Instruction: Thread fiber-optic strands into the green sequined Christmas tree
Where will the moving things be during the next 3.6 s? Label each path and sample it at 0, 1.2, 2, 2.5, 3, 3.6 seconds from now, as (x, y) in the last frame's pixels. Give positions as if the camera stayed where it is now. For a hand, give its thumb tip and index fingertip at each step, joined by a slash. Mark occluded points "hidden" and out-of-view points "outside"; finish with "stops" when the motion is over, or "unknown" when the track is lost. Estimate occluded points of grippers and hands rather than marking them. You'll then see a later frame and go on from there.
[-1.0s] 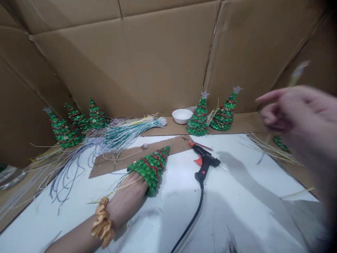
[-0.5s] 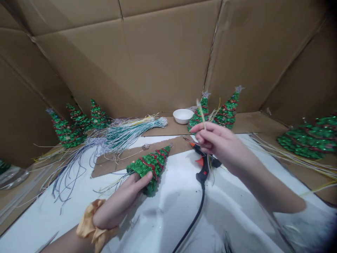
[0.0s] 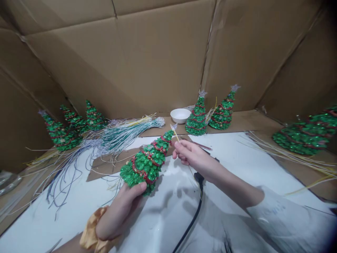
green sequined Christmas tree: (149, 162) (148, 169) (145, 161) (144, 161) (145, 162) (146, 165)
yellow and white wire strand with LED tip: (182, 148) (186, 148) (193, 141) (196, 132) (201, 141) (220, 179)
left hand: (145, 180)/(150, 168) (157, 190)/(162, 182) (144, 180)/(147, 163) (135, 174)/(142, 157) (138, 181)/(147, 167) (139, 184)/(149, 172)
right hand: (173, 141)/(173, 150) (172, 142)/(176, 151) (186, 138)/(181, 139) (190, 128)/(182, 145) (179, 145)/(173, 154) (166, 173)/(159, 176)

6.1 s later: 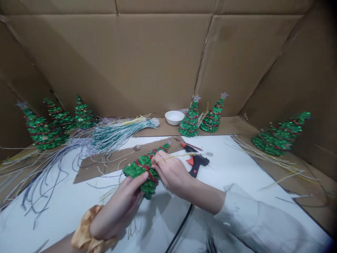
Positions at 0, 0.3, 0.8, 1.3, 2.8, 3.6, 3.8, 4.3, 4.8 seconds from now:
green sequined Christmas tree: (146, 167) (143, 170) stops
yellow and white wire strand with LED tip: (182, 155) (171, 166) (152, 178) (192, 197) (181, 219) (186, 204) (194, 200) (192, 210) (200, 199)
left hand: (149, 171)/(149, 176) (145, 174)/(147, 176) (146, 173)/(147, 173) (147, 171)/(149, 172) (147, 176)/(146, 180) (147, 176)/(148, 179) (147, 176)/(148, 178) (149, 175)/(149, 173) (147, 180)/(146, 181)
right hand: (154, 164)/(153, 167) (153, 165)/(152, 169) (151, 167)/(150, 169) (153, 167)/(152, 167) (154, 175)/(152, 178) (154, 173)/(152, 176) (154, 172)/(153, 174) (153, 172)/(151, 174) (152, 169)/(150, 175)

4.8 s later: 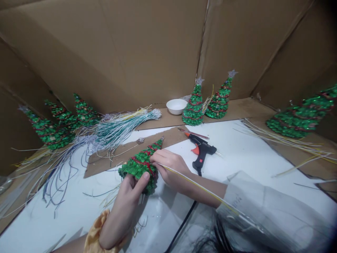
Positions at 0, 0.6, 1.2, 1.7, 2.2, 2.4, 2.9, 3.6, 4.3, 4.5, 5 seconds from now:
green sequined Christmas tree: (141, 164) (141, 165) (141, 164) (141, 163) (140, 163) (141, 165) (139, 162) (135, 155) stops
yellow and white wire strand with LED tip: (205, 189) (203, 164) (202, 197) (197, 203) (190, 209) (198, 180) (207, 154) (214, 159) (210, 157) (201, 152) (210, 164)
left hand: (149, 173)/(149, 173) (151, 171)/(149, 167) (149, 170)/(149, 171) (150, 170)/(148, 172) (149, 171)/(144, 180) (149, 172)/(148, 175) (144, 168)/(145, 164) (122, 185)/(121, 177) (147, 180)/(153, 181) (146, 173)/(147, 177) (147, 173)/(147, 175)
right hand: (154, 162)/(152, 167) (155, 164)/(154, 167) (154, 162)/(153, 163) (155, 162)/(152, 165) (155, 162)/(153, 167) (154, 163)/(155, 166) (157, 157)/(156, 160) (158, 161)/(158, 162) (156, 174)/(155, 178) (154, 170)/(154, 174) (154, 172)/(155, 171)

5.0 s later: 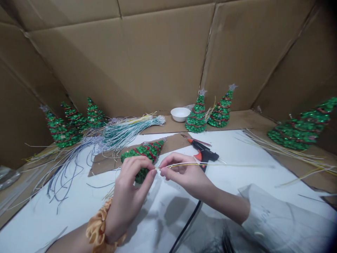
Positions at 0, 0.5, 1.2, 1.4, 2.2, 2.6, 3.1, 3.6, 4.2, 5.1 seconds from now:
yellow and white wire strand with LED tip: (213, 164) (197, 156) (234, 179) (218, 169) (214, 196) (205, 150) (185, 140) (184, 150) (187, 172) (184, 189)
left hand: (153, 171)/(154, 172) (157, 175)/(157, 175) (156, 184)/(158, 185) (155, 186)/(160, 189) (150, 183)/(153, 185) (131, 169)/(128, 169) (140, 167)/(141, 161) (146, 168)/(147, 166) (149, 171)/(150, 161) (144, 168)/(144, 155)
right hand: (160, 170)/(161, 169) (159, 170)/(162, 171) (164, 183)/(166, 184) (164, 182)/(165, 184) (161, 183)/(159, 182) (160, 151)/(160, 155) (153, 153)/(151, 158) (152, 154)/(151, 157) (153, 157)/(152, 160) (153, 159)/(150, 161)

